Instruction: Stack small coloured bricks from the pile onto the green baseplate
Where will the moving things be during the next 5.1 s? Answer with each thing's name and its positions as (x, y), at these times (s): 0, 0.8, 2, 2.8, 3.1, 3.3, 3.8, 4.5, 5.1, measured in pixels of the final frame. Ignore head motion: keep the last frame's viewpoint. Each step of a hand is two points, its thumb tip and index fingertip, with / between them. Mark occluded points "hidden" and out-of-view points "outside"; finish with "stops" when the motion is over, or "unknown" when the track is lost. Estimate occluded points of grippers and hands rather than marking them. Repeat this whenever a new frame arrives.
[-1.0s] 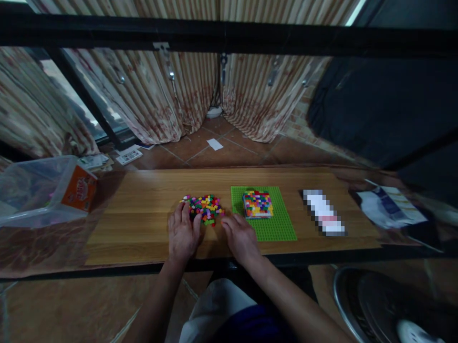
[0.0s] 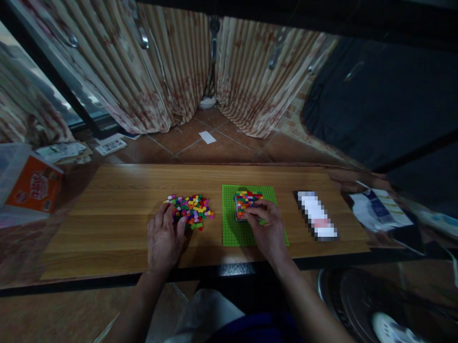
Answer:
small lime green brick: hidden hidden hidden (206, 219) (216, 218) (213, 227) (225, 238) hidden hidden
small green brick: hidden hidden hidden hidden hidden (178, 235) (220, 237) hidden hidden
small red brick: hidden hidden hidden hidden hidden hidden hidden (249, 244) (269, 222)
left hand: (184, 218)/(176, 205) (185, 218)/(176, 204) (176, 220)/(175, 208) (164, 220)/(169, 209) (163, 221)/(163, 210) (188, 234)/(187, 219) (221, 241)/(220, 236) stops
right hand: (246, 213)/(244, 212) (247, 211)/(246, 211) (196, 233)/(196, 226) (209, 224)/(202, 219) (216, 222)/(212, 219) (217, 227)/(216, 222) (224, 243)/(225, 239) (253, 244)/(245, 244) (272, 224)/(270, 217)

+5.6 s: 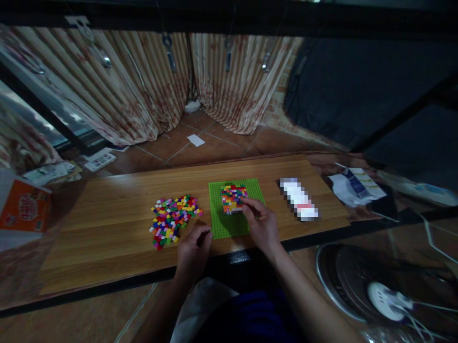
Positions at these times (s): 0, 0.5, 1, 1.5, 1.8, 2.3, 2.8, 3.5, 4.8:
small green brick: hidden hidden hidden hidden hidden hidden hidden (212, 233) (236, 204)
small red brick: (239, 200) (240, 208) (233, 205) (231, 205) hidden hidden hidden hidden hidden
right hand: (244, 206)/(239, 201) (244, 211)/(239, 209) (236, 207)/(232, 206) (232, 207)/(232, 204) (233, 207)/(234, 202) (232, 201)/(233, 200) (237, 202)/(234, 200) (217, 235)/(210, 234) (237, 205)/(237, 202)

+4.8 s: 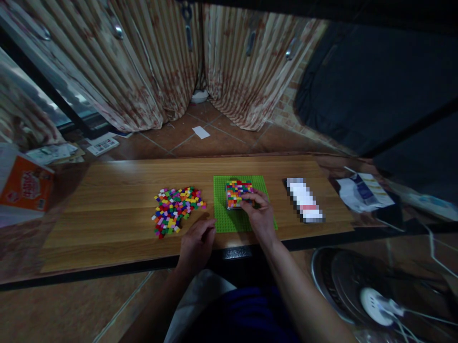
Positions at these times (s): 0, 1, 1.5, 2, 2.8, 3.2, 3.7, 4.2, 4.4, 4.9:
small pink brick: hidden hidden hidden (191, 211) (223, 211) (246, 199) (241, 197) hidden hidden hidden
left hand: (213, 229)/(217, 224) (202, 234)/(207, 228) (177, 240)/(153, 222) (188, 229)/(159, 208) (196, 218)/(171, 198) (193, 217)/(173, 200) stops
right hand: (242, 201)/(242, 198) (241, 202)/(239, 199) (205, 211)/(200, 197) (194, 217)/(186, 209) (224, 215)/(220, 211) (251, 203)/(243, 198) (243, 200)/(235, 198) (250, 194)/(250, 190) (244, 193)/(249, 185) (242, 196)/(247, 187)

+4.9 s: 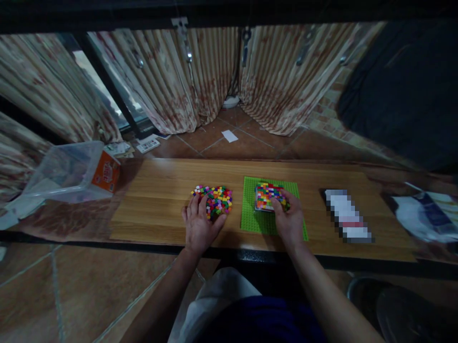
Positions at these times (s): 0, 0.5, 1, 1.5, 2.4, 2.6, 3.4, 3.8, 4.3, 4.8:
small red brick: hidden hidden (226, 189) (240, 204) (282, 207) (281, 204) (283, 205) (279, 203) (276, 202) hidden
left hand: (224, 215)/(207, 197) (201, 189)/(197, 180) (212, 192)/(216, 185) (240, 210)/(240, 211) (246, 223)/(246, 222) (246, 225)/(247, 223) stops
right hand: (275, 199)/(279, 192) (230, 195)/(228, 192) (226, 190)/(224, 190) (240, 208)/(238, 204) (285, 210)/(279, 205) (284, 207)/(279, 203) (287, 209)/(280, 205) (283, 205)/(276, 203) (280, 204)/(277, 202) (277, 201)/(277, 200)

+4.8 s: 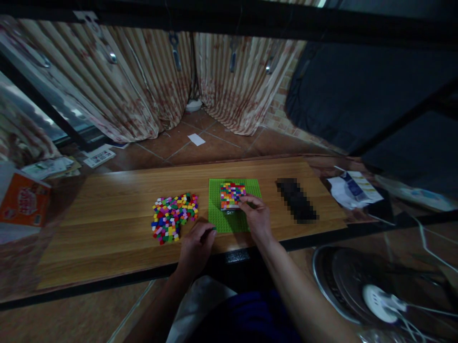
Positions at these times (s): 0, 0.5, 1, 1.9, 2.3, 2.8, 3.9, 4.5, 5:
small purple brick: hidden (215, 228) (213, 231) (240, 202) (242, 204) (238, 203) (244, 204) (240, 203) (238, 204)
right hand: (239, 201)/(239, 200) (228, 223)/(224, 219) (216, 231)/(213, 230) (242, 201)/(238, 201) (245, 206)/(242, 201) (241, 207)/(239, 203) (247, 205)/(242, 203) (242, 205)/(241, 202) (240, 204)/(244, 203)

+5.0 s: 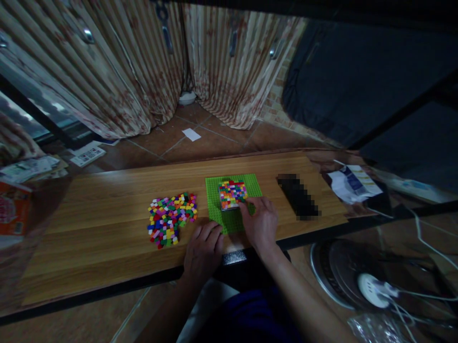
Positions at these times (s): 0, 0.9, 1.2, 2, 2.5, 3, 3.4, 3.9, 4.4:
left hand: (220, 234)/(224, 229) (220, 234)/(224, 229) (221, 234)/(224, 229) (221, 235)/(223, 229) (221, 235)/(223, 229) (221, 235)/(224, 229) (222, 237)/(226, 232) (225, 242)/(228, 236) (227, 245)/(229, 238)
right hand: (241, 202)/(245, 201) (240, 203)/(241, 203) (237, 201)/(240, 201) (242, 201)/(244, 202) (246, 200)/(245, 202) (245, 199)/(244, 203) (248, 201)/(247, 205) (191, 199)/(187, 199) (188, 199)/(187, 201)

